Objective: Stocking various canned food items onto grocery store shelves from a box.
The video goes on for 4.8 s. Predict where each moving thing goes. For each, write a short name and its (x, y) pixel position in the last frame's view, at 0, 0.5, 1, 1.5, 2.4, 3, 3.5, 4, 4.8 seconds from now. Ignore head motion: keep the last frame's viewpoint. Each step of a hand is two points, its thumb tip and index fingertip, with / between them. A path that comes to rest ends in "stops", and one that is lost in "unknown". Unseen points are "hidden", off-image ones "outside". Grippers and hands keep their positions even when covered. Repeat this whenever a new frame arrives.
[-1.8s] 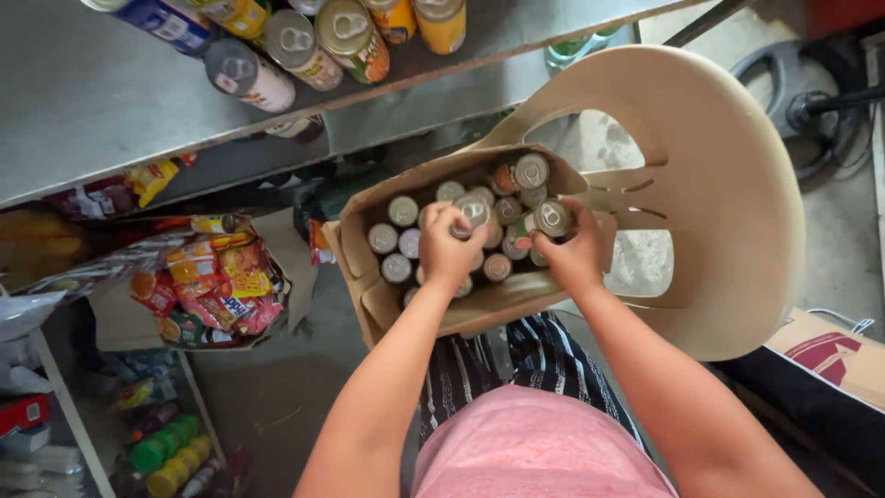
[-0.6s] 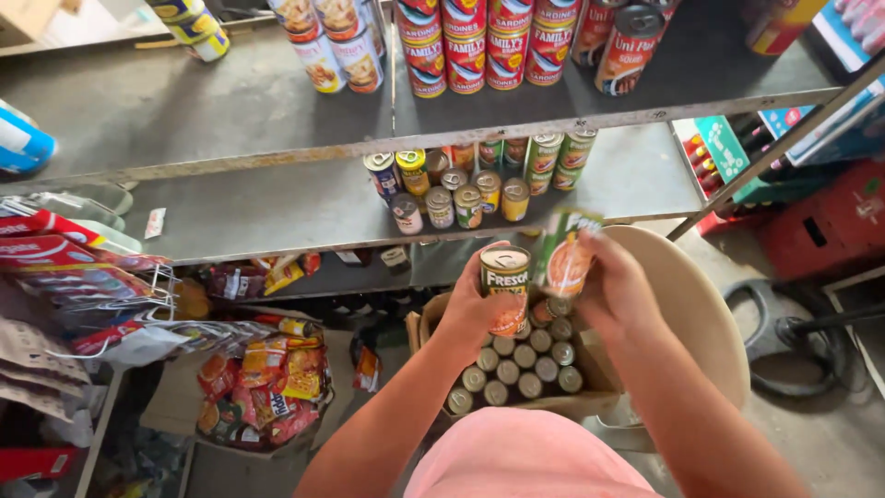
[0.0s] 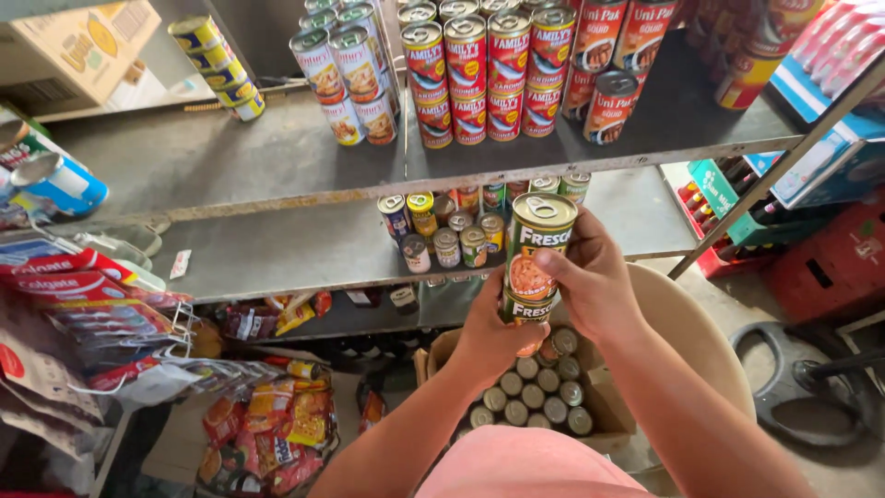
green Fresca tuna can: (527, 318) (519, 281) (542, 76) outside outside outside outside hidden hidden
green Fresca tuna can: (538, 249) (531, 193) outside outside outside outside outside hidden hidden
left hand: (544, 328)/(526, 265) (537, 287)/(518, 216) (572, 82)/outside outside outside outside outside (548, 245)/(547, 231) (533, 364)/(536, 336)
right hand: (541, 251)/(543, 204) (534, 239)/(537, 181) (546, 27)/outside outside outside outside outside (576, 214)/(580, 189) (558, 387)/(565, 373)

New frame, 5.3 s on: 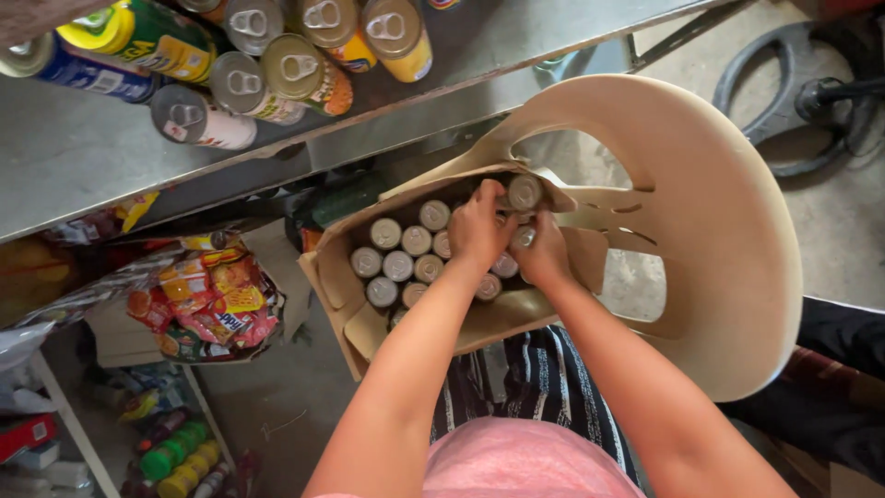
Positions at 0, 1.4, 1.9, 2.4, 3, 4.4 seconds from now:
green Fresca tuna can: (521, 194) (463, 145) (469, 150) (462, 123) (471, 27) hidden
green Fresca tuna can: (307, 75) (306, 87) (310, 152) (329, 370) outside hidden
left hand: (514, 220)/(498, 191) (366, 126)/(320, 88) (355, 171)/(323, 184) (363, 340)/(324, 237) outside/(303, 397) unknown
right hand: (508, 237)/(530, 208) (409, 181)/(436, 126) (421, 191)/(450, 130) (415, 231)/(402, 114) unknown

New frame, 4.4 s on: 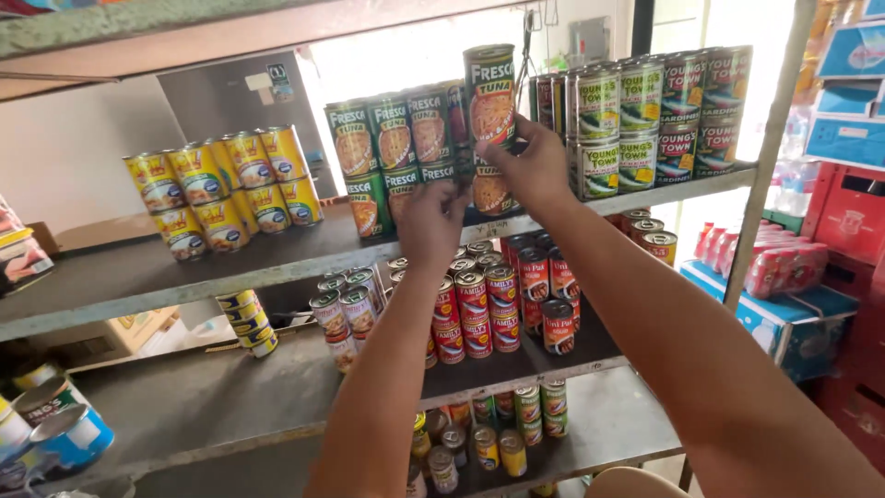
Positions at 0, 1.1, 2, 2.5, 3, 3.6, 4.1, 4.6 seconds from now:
green Fresca tuna can: (491, 95) (473, 121) hidden hidden hidden hidden hidden hidden
green Fresca tuna can: (494, 183) (479, 195) hidden hidden hidden hidden hidden hidden
right hand: (482, 147)/(491, 125) (466, 167)/(500, 134) (505, 283)/(529, 263) (544, 493)/(541, 481) outside outside outside outside

